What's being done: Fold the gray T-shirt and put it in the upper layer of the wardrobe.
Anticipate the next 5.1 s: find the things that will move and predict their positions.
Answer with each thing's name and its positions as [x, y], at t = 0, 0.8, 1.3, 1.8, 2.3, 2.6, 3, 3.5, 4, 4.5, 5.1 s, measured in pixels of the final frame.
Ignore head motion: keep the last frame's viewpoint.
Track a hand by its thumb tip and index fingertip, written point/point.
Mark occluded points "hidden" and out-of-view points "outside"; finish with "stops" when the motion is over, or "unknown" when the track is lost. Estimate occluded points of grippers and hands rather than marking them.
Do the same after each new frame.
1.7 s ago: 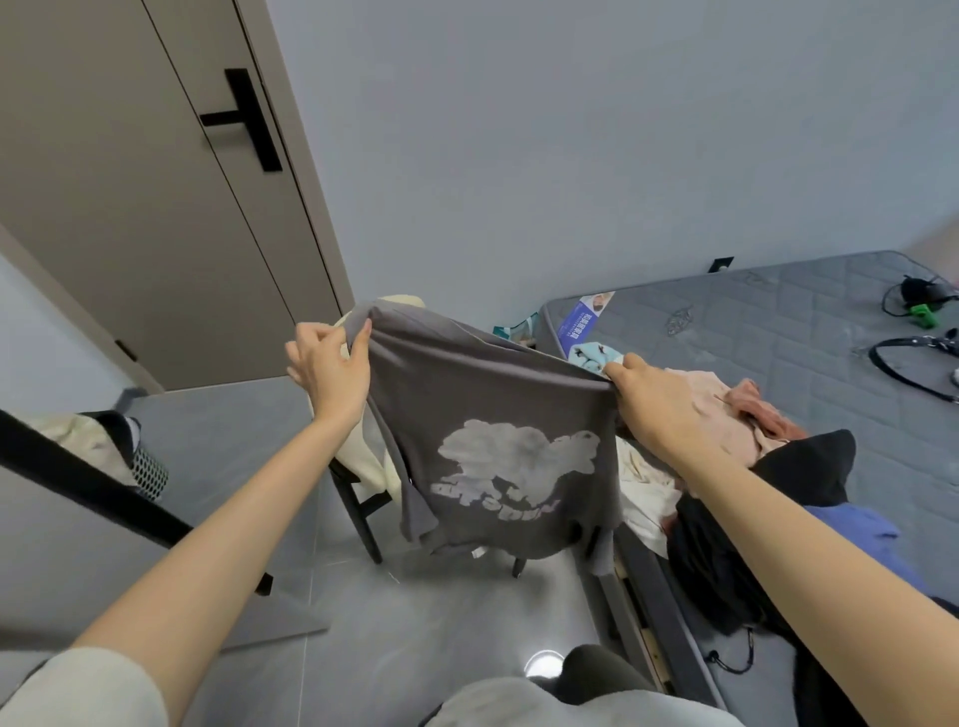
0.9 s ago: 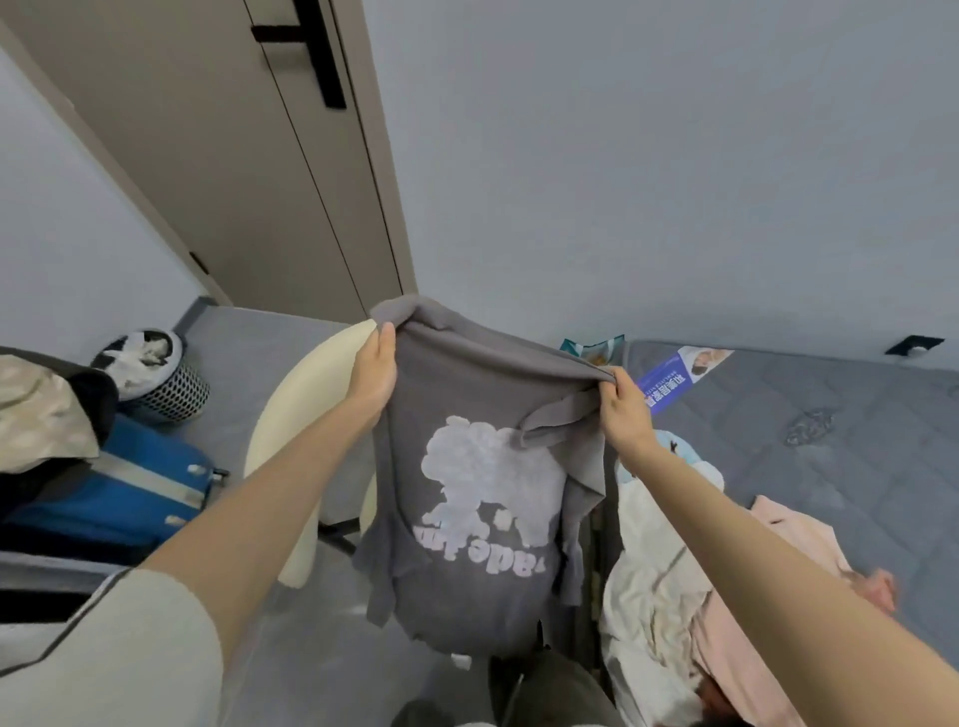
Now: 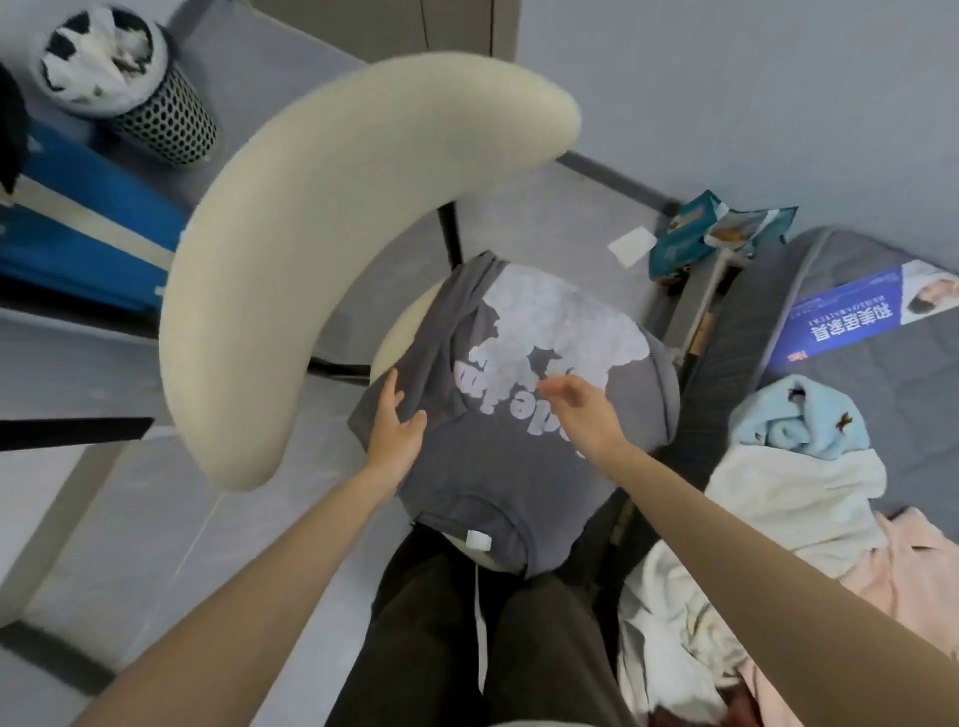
gray printed T-shirt: [517, 412] [519, 403] [518, 403] [515, 398] [532, 402] [530, 399] [521, 394] [519, 397] [537, 420] [549, 430] [555, 434]
left hand: [420, 408]/[392, 369] [386, 455]/[387, 456] [435, 480]/[426, 468] [585, 491]/[574, 451] [574, 474]/[570, 477] [518, 421]/[514, 424] [516, 428]/[516, 419] [577, 523]/[577, 479] [627, 569]/[633, 562] [694, 618]/[688, 559] [715, 597]/[724, 590]
right hand: [556, 396]/[538, 387] [463, 379]/[464, 383] [560, 412]/[565, 404] [614, 463]/[636, 455] [635, 454]/[633, 459] [639, 429]/[636, 421] [617, 447]/[637, 434] [646, 444]/[654, 455] [689, 510]/[722, 496] [758, 508]/[758, 507] [741, 519]/[754, 504]

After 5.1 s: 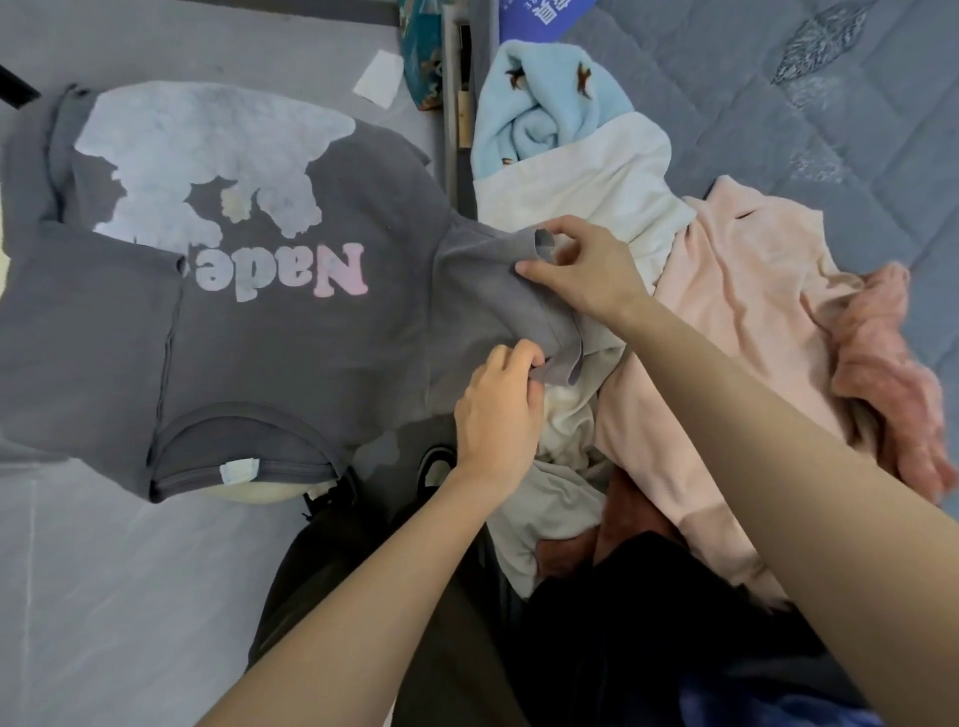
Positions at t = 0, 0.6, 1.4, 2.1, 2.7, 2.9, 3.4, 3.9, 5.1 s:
gray printed T-shirt: [262, 285] [195, 285] [164, 286] [193, 291] [173, 319] [179, 335] [147, 264] [195, 272] [134, 292]
left hand: [530, 376]/[537, 362] [399, 412]/[380, 418] [144, 436]/[149, 398] [139, 475]/[126, 403] [100, 482]/[84, 505] [94, 517]/[64, 533] outside [164, 434]/[136, 350] outside
right hand: [517, 263]/[530, 240] [435, 230]/[440, 188] [288, 392]/[261, 340] [315, 481]/[289, 414] [319, 464]/[312, 470] [305, 493]/[298, 493] [275, 255]/[252, 205] [284, 430]/[245, 326] [318, 326]/[301, 303]

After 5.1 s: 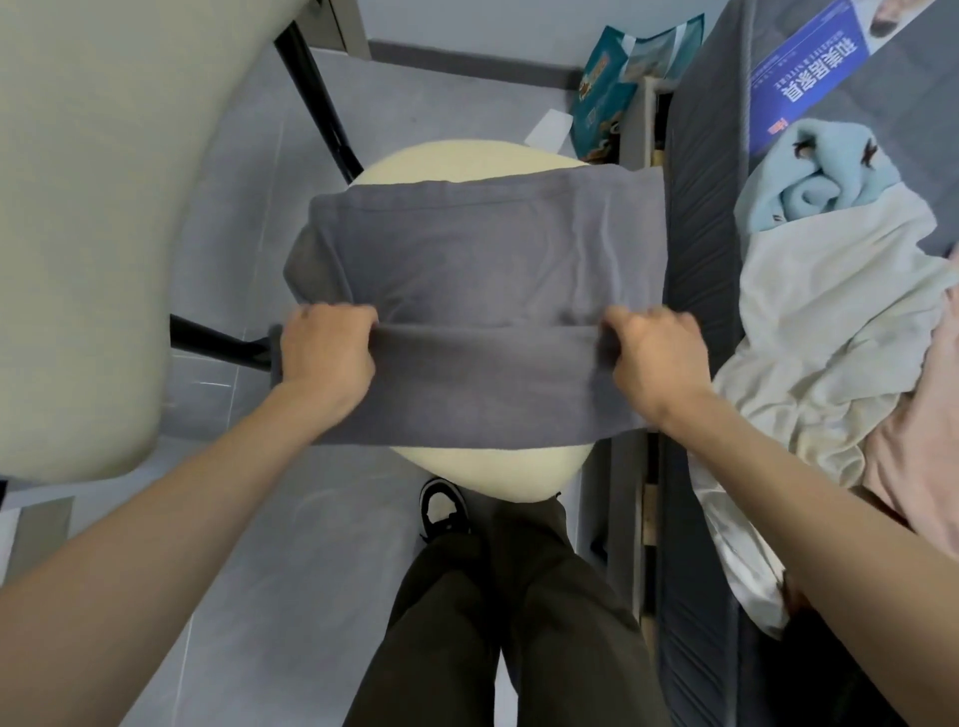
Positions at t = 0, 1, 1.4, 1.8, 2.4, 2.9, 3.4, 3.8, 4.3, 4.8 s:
gray printed T-shirt: [487, 307] [476, 301] [480, 326] [481, 307] [504, 288] [481, 308] [487, 300] [511, 330] [530, 370] [522, 387]
left hand: [346, 342]/[368, 322] [383, 422]/[440, 362] [366, 335]/[370, 336] [441, 301]/[438, 258] [407, 250]/[397, 265] [371, 276]/[355, 288] [500, 256]/[469, 240] [503, 287]/[492, 295] [510, 310]/[473, 314] [479, 402]/[504, 322]
right hand: [635, 348]/[611, 328] [600, 393]/[540, 363] [628, 297]/[603, 288] [541, 329]/[542, 270] [656, 234]/[658, 239] [625, 240]/[629, 244] [581, 319]/[603, 338] [579, 302]/[588, 295] [582, 339]/[600, 343] [563, 397]/[570, 336]

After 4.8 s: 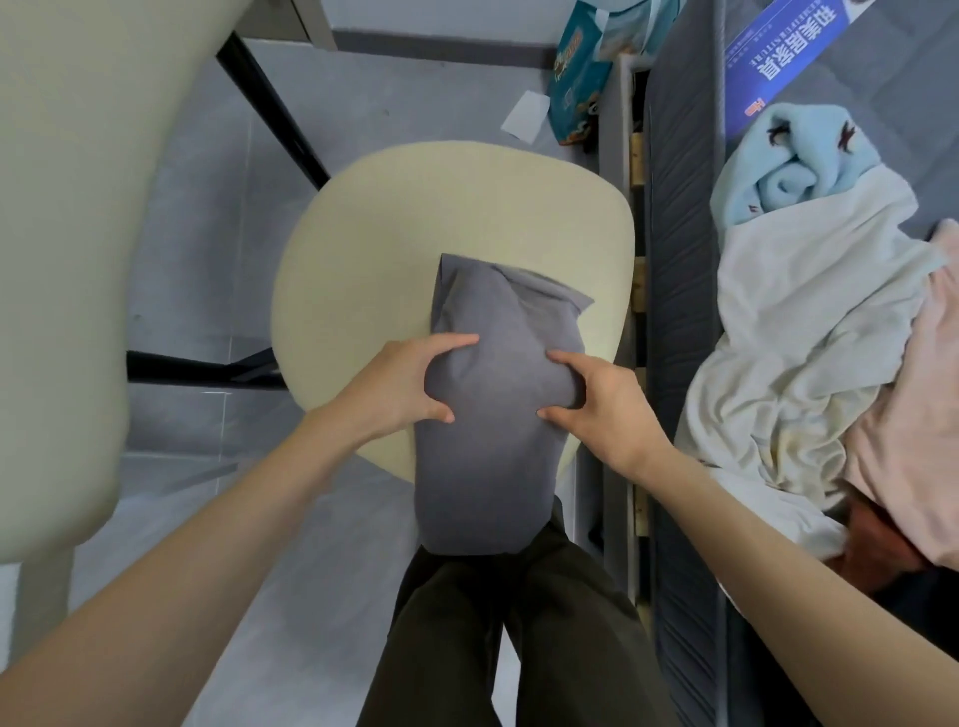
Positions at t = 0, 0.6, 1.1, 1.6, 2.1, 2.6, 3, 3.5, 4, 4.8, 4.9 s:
gray printed T-shirt: [498, 402] [561, 107] [515, 386] [516, 342] [504, 354] [482, 467] [418, 680] hidden hidden hidden hidden
left hand: [454, 421]/[476, 336] [418, 195]/[443, 162] [480, 472]/[466, 442] [480, 287]/[425, 283] [464, 323]/[440, 348] [397, 415]/[413, 426] [205, 719]/[265, 644] unknown
right hand: [539, 411]/[545, 347] [655, 191]/[650, 124] [571, 473]/[568, 447] [562, 313]/[571, 327] [544, 318]/[552, 349] [536, 402]/[550, 455] [472, 643]/[498, 646] unknown

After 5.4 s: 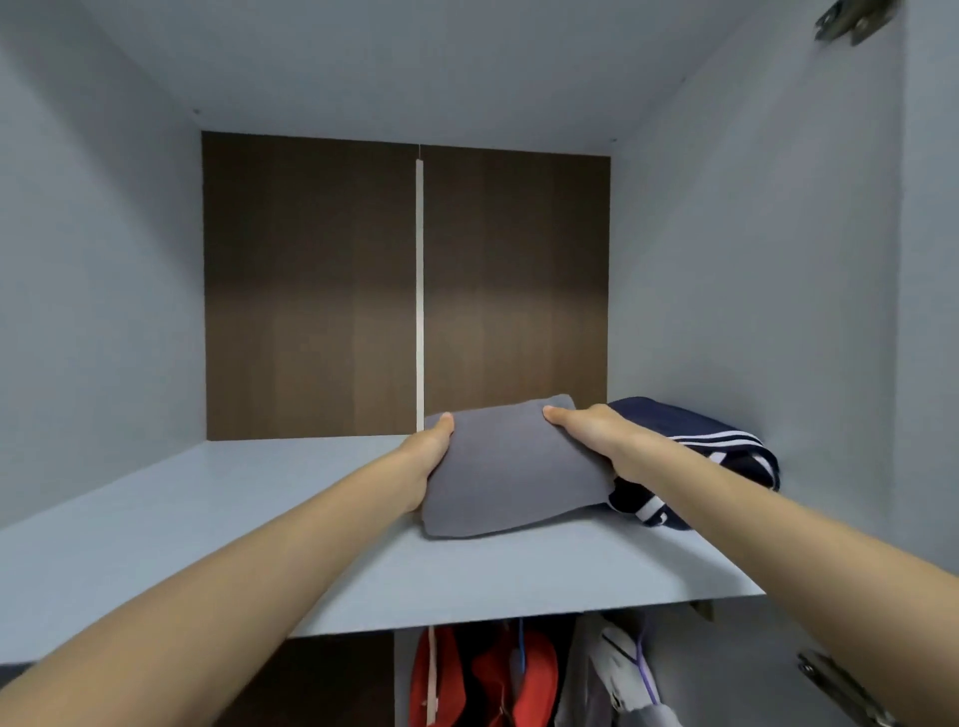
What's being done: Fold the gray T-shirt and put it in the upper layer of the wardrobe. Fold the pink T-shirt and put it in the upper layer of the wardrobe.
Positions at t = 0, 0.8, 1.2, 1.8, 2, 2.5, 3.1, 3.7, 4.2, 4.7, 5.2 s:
left hand: [455, 411]/[465, 442] [469, 428]/[473, 452] [470, 432]/[470, 466] [524, 521]/[531, 459] [516, 607]/[525, 501] unknown
right hand: [543, 403]/[564, 421] [532, 431]/[529, 431] [527, 453]/[522, 435] [617, 500]/[589, 474] [661, 587]/[624, 550] unknown

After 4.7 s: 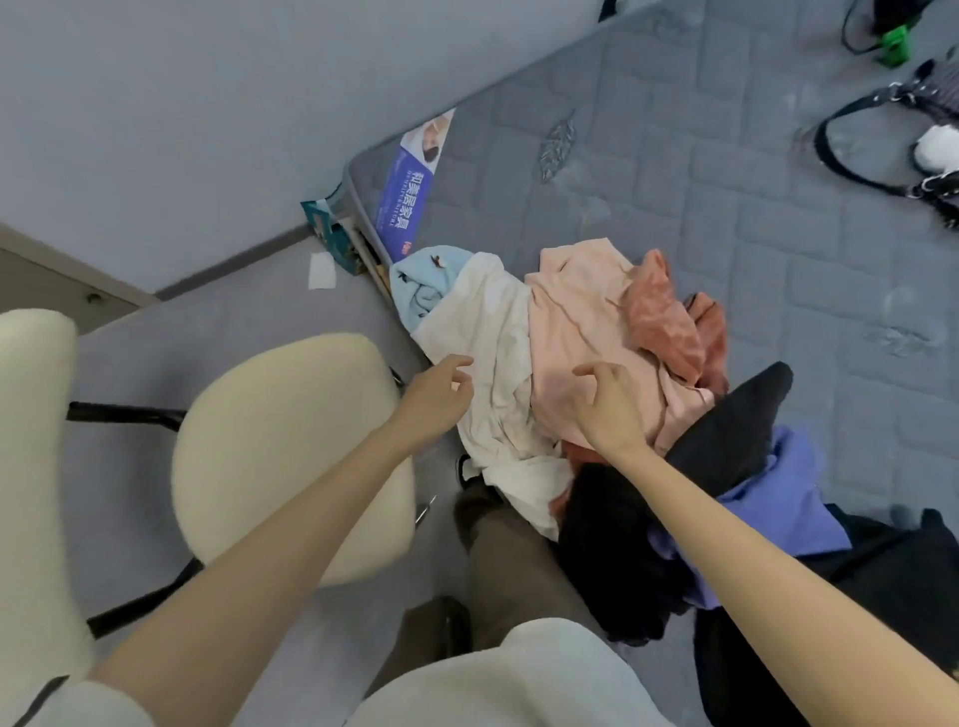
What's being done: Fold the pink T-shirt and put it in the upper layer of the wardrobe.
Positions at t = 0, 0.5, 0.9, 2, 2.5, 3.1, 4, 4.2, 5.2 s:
pink T-shirt with cartoon print: [587, 330] [587, 330] [587, 330] [563, 313] [316, 492] [129, 643] [37, 353] [0, 292] [317, 529]
rust-colored fleece garment: [674, 322] [678, 303] [579, 431] stops
left hand: [467, 380]/[473, 358] [565, 323]/[572, 309] [583, 326]/[593, 307] [393, 279]/[303, 131] outside outside outside outside outside/[304, 668]
right hand: [585, 401]/[578, 374] [676, 346]/[675, 343] [677, 340]/[690, 314] [453, 175]/[437, 202] [210, 583]/[173, 551] [115, 545]/[74, 614] [34, 162]/outside [117, 211]/[44, 186] [474, 554]/[459, 544]

